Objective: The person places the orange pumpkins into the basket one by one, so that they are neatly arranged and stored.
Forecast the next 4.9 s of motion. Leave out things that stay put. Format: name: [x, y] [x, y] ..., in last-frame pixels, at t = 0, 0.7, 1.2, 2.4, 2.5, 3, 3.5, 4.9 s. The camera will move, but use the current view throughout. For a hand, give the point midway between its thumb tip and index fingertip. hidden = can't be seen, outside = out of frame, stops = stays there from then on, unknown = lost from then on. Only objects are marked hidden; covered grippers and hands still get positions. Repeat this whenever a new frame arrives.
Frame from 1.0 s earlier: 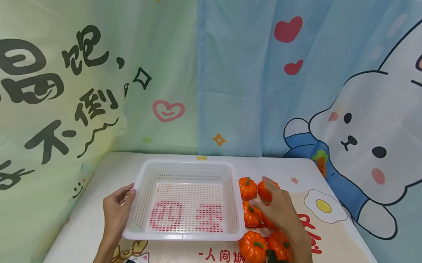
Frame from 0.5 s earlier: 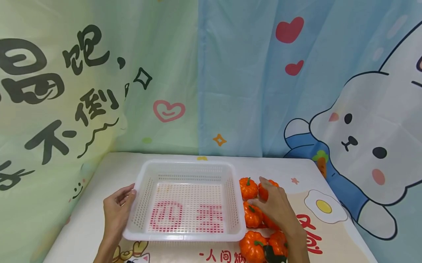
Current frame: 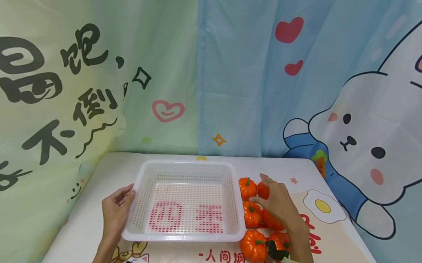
right hand: [259, 185] [256, 183] [253, 184] [250, 186] [249, 187] [248, 186] [250, 185] [253, 184]

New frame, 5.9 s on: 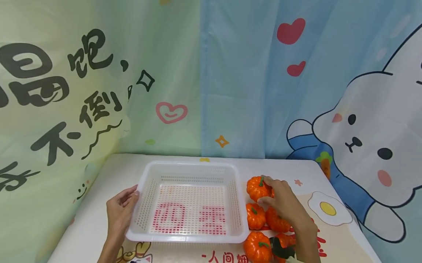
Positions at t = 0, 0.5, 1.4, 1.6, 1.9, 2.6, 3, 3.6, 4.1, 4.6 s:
small orange pumpkin: [258, 189] [259, 190] [258, 193] [257, 193] [256, 196] [252, 197] [250, 197] [246, 199] [240, 200] [233, 201]
right hand: [262, 188] [263, 188] [262, 192] [261, 192] [260, 194] [256, 195] [254, 196] [250, 197] [245, 197] [238, 199]

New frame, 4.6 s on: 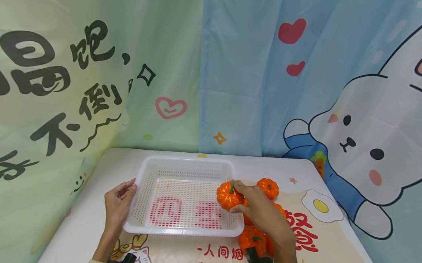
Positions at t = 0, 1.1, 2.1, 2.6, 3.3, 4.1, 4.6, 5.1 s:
small orange pumpkin: [230, 197] [206, 202] [192, 207] [187, 208] [179, 209] [173, 210] [168, 211] [165, 212]
right hand: [235, 194] [211, 200] [196, 205] [191, 207] [185, 208] [178, 211] [175, 214] [172, 216]

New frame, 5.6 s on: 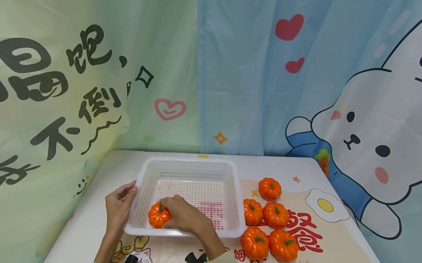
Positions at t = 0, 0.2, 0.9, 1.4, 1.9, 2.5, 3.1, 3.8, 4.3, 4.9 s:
right hand: [168, 217] [169, 216] [167, 217] [165, 214] [167, 214] [170, 212] [175, 206] [183, 200] [193, 195] [208, 189]

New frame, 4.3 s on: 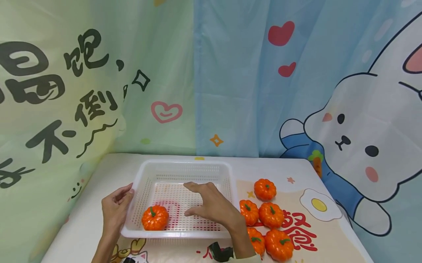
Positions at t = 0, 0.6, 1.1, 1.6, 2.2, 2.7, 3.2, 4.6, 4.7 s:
right hand: [189, 197] [204, 190] [221, 185] [231, 185] [245, 182] [255, 181] [259, 182] [269, 182] [270, 182]

